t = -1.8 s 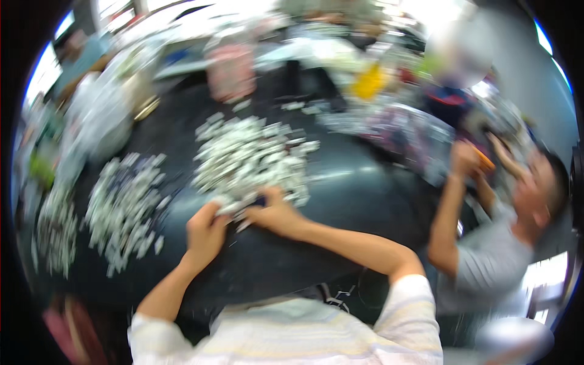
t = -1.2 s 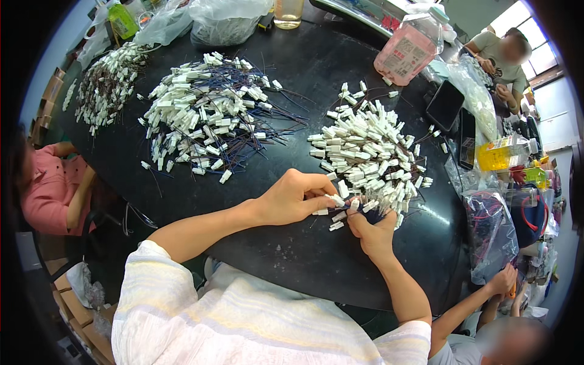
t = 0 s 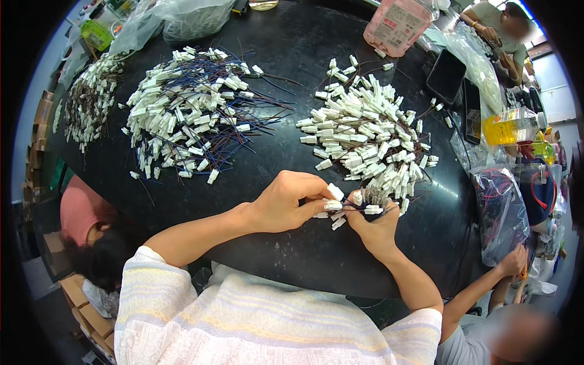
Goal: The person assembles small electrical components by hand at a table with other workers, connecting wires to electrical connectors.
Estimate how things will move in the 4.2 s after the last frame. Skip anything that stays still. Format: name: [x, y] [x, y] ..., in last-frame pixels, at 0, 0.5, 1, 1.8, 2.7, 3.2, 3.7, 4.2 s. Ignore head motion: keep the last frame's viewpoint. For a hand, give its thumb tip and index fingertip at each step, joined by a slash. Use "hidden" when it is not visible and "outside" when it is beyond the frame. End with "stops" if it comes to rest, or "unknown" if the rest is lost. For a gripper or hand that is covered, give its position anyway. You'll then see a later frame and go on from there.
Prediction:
bundle of blue wires with metal terminals: [372, 202] [378, 201] [382, 199] [396, 189] [399, 192] [372, 207] [390, 193] [389, 200]
small bunch of white connectors with blue and brown wires: [334, 203] [339, 196] [334, 192] [306, 168] hidden hidden hidden hidden
thin brown wire: hidden hidden hidden hidden hidden [348, 195] [333, 191] [319, 188]
left hand: [321, 205]/[327, 199] [331, 197]/[338, 186] [344, 203]/[344, 190] [329, 179]/[333, 174] [131, 56]/[134, 48] [342, 199]/[346, 197] [293, 180]/[298, 164] [295, 190]/[290, 187]
right hand: [344, 207]/[347, 204] [348, 203]/[349, 197] [353, 196]/[352, 192] [372, 190]/[367, 189] [375, 191]/[370, 191] [350, 205]/[344, 203] [368, 190]/[364, 188] [369, 198]/[371, 194]

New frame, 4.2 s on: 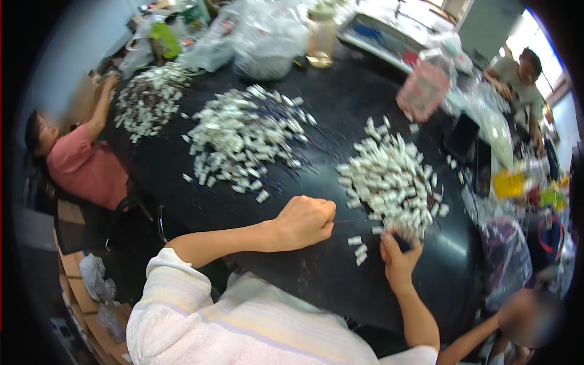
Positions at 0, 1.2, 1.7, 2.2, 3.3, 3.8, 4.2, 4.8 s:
bundle of blue wires with metal terminals: [403, 238] [407, 244] [407, 241] [408, 244] [390, 247] [383, 251] [388, 246] [390, 242]
white connector with brown wire: hidden hidden hidden hidden [354, 201] [354, 201] [354, 201] [356, 221]
left hand: [327, 220]/[324, 216] outside [254, 1]/[257, 6] [211, 12]/[213, 9] [349, 235]/[353, 227] [352, 242]/[359, 236] [353, 226]/[357, 213] [356, 226]/[359, 217]
right hand: [386, 235]/[388, 233] [390, 240]/[394, 235] [392, 241]/[395, 238] [391, 233]/[392, 232] [370, 245]/[373, 246] [366, 247]/[368, 246] [368, 244]/[371, 242] [374, 241]/[376, 243]

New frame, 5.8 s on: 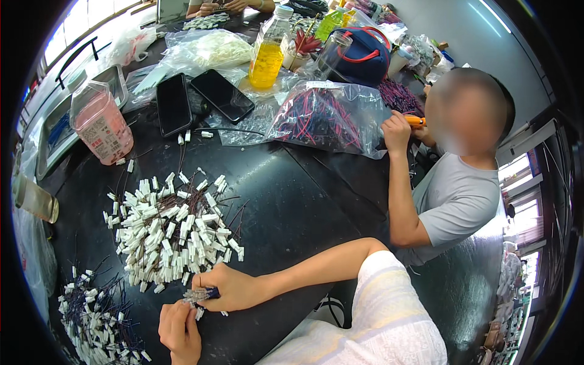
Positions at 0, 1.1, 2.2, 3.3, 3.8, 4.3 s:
bundle of blue wires with metal terminals: [203, 295] [207, 311] [211, 319] [212, 286] [209, 297] [214, 293]
left hand: [189, 311]/[187, 308] [191, 314]/[191, 314] [204, 324]/[201, 318] [205, 310]/[200, 299] [193, 312]/[189, 303] [189, 307]/[188, 297]
right hand: [201, 303]/[198, 295] [209, 314]/[204, 308] [214, 318]/[209, 312] [208, 301]/[204, 296] [210, 309]/[206, 303] [211, 306]/[206, 302]

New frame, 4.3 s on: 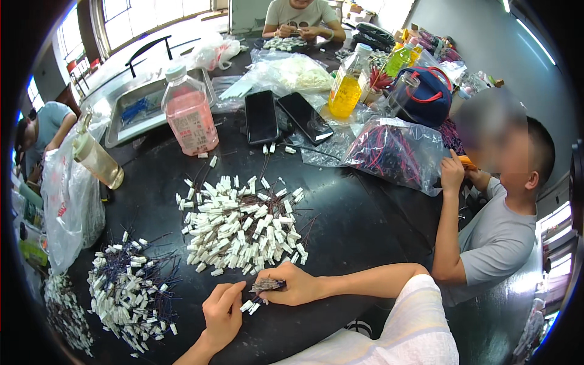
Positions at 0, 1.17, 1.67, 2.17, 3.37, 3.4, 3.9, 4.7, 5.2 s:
bundle of blue wires with metal terminals: [269, 286] [262, 291] [264, 302] [269, 308] [296, 253] [294, 253] [287, 259] [283, 271] [280, 270]
left hand: [238, 294]/[242, 284] [231, 296]/[234, 287] [232, 306]/[236, 293] [236, 300]/[241, 293] [155, 287]/[151, 279] [131, 287]/[123, 278] [246, 285]/[239, 276] [244, 290]/[249, 286] [254, 291]/[257, 286]
right hand: [263, 297]/[259, 292] [260, 300]/[258, 294] [264, 306]/[261, 300] [267, 309]/[268, 302] [277, 267]/[276, 263] [275, 267]/[274, 263] [272, 271]/[272, 268] [269, 284]/[270, 283] [268, 283]/[267, 278]

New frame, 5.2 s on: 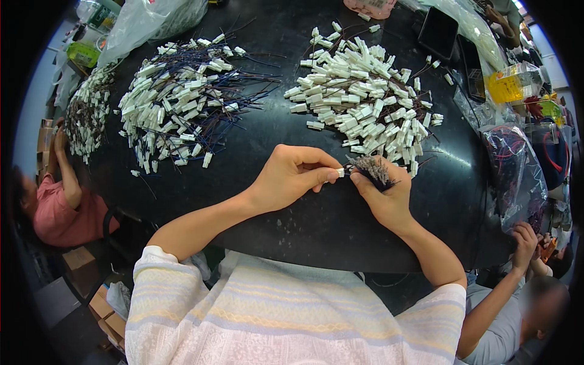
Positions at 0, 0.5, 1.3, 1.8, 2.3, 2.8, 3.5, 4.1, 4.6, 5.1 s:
bundle of blue wires with metal terminals: [375, 172] [390, 164] [373, 174] [372, 173] [368, 174] [377, 167] stops
white connector with brown wire: [339, 172] [238, 97] [227, 96] stops
white connector with brown wire: [334, 196] [334, 196] [323, 163] [329, 172] [336, 175] [338, 173] [337, 179] stops
white connector with brown wire: [315, 125] [315, 125] [315, 125] [315, 125] [315, 125] [326, 151] [336, 171] [338, 174] stops
white connector with brown wire: hidden hidden hidden hidden hidden hidden hidden [320, 121] [330, 147] [335, 164]
left hand: [335, 174]/[339, 171] [242, 94]/[241, 84] [319, 168]/[321, 162] [325, 176]/[328, 169] [333, 176]/[336, 164] [319, 153]/[321, 146] [330, 173]/[332, 166] [316, 129]/[317, 119] [322, 152]/[330, 141] [330, 167]/[336, 158]
right hand: [353, 176]/[355, 171] [365, 166]/[363, 163] [352, 182]/[357, 180] [351, 182]/[355, 179] [349, 180]/[352, 178] [355, 171]/[357, 171] [350, 178]/[351, 173] [355, 172]/[357, 173] stops

